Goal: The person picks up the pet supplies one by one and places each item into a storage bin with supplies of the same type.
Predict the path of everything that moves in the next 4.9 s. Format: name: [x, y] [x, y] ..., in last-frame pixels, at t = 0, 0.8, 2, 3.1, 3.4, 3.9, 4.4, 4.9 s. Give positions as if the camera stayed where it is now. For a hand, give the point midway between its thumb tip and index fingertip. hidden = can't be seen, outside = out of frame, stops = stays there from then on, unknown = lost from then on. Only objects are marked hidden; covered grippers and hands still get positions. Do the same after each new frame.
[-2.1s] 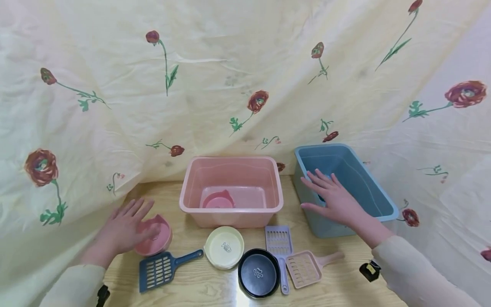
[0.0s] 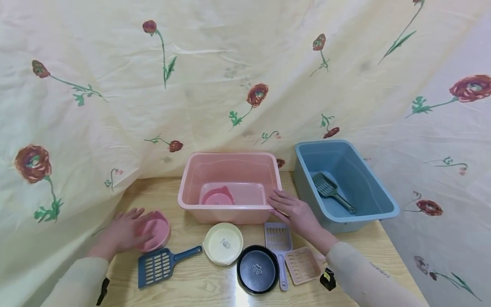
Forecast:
pink cat-ear pet bowl: [153, 231] [153, 231] [153, 233] [152, 233] [152, 233] [153, 235] [155, 232] [141, 218]
left hand: [161, 224] [165, 212] [167, 219] [163, 218] [160, 219] [156, 221] [155, 218] [142, 203]

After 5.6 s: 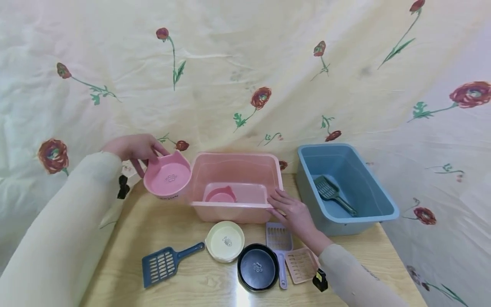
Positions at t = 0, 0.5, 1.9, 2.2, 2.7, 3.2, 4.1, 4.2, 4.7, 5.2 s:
pink cat-ear pet bowl: [168, 177] [213, 171] [253, 189] [254, 192] stops
left hand: [172, 160] [218, 155] [259, 177] [263, 181] [270, 184] [267, 181] [226, 171] [219, 176] [192, 210] [202, 229]

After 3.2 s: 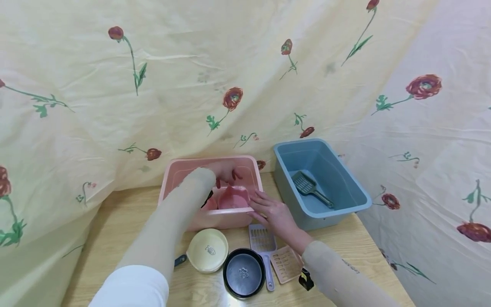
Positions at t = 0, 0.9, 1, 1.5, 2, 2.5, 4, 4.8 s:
left hand: [245, 182] [202, 176] [194, 183] [167, 222] [180, 241] [192, 238] [208, 240] [211, 244]

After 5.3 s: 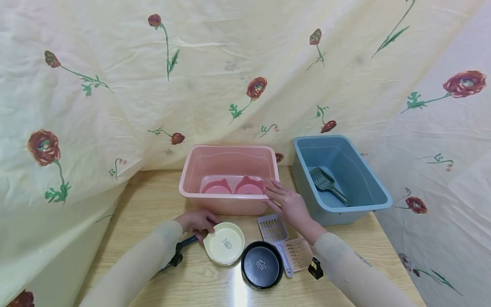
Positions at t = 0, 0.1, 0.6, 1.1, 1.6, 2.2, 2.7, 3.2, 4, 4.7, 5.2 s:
cream pet bowl: [224, 243] [223, 244] [213, 245] [199, 241] [199, 199] [206, 173] [209, 174] [211, 178] [214, 184] stops
left hand: [226, 229] [225, 229] [217, 231] [205, 221] [203, 181] [210, 156] [214, 159] [216, 164] [219, 172] [220, 167] [219, 156]

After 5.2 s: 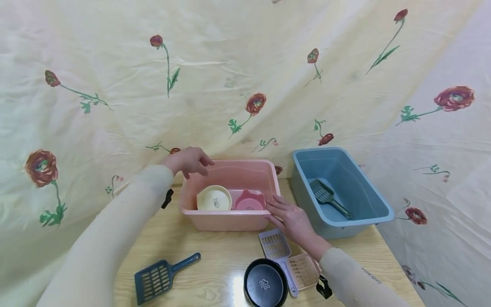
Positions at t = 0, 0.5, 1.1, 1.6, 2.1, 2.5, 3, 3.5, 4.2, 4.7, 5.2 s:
left hand: [219, 169] [215, 185] [203, 197] [206, 203] [207, 204] [207, 204] [208, 206] [207, 210] stops
right hand: [274, 211] [273, 211] [273, 211] [273, 211] [273, 212] [283, 217] [287, 237] [286, 247] [278, 256] [273, 257] [271, 259]

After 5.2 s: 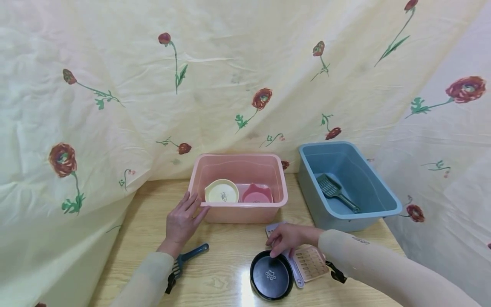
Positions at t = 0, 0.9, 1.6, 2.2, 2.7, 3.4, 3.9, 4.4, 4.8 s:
black paw-print pet bowl: [272, 275] [269, 279] [266, 281] [266, 282] [265, 282] [259, 275] [263, 260] [268, 226] [263, 211]
right hand: [278, 252] [276, 257] [277, 265] [276, 262] [273, 261] [268, 252] [271, 234] [274, 201] [269, 187]

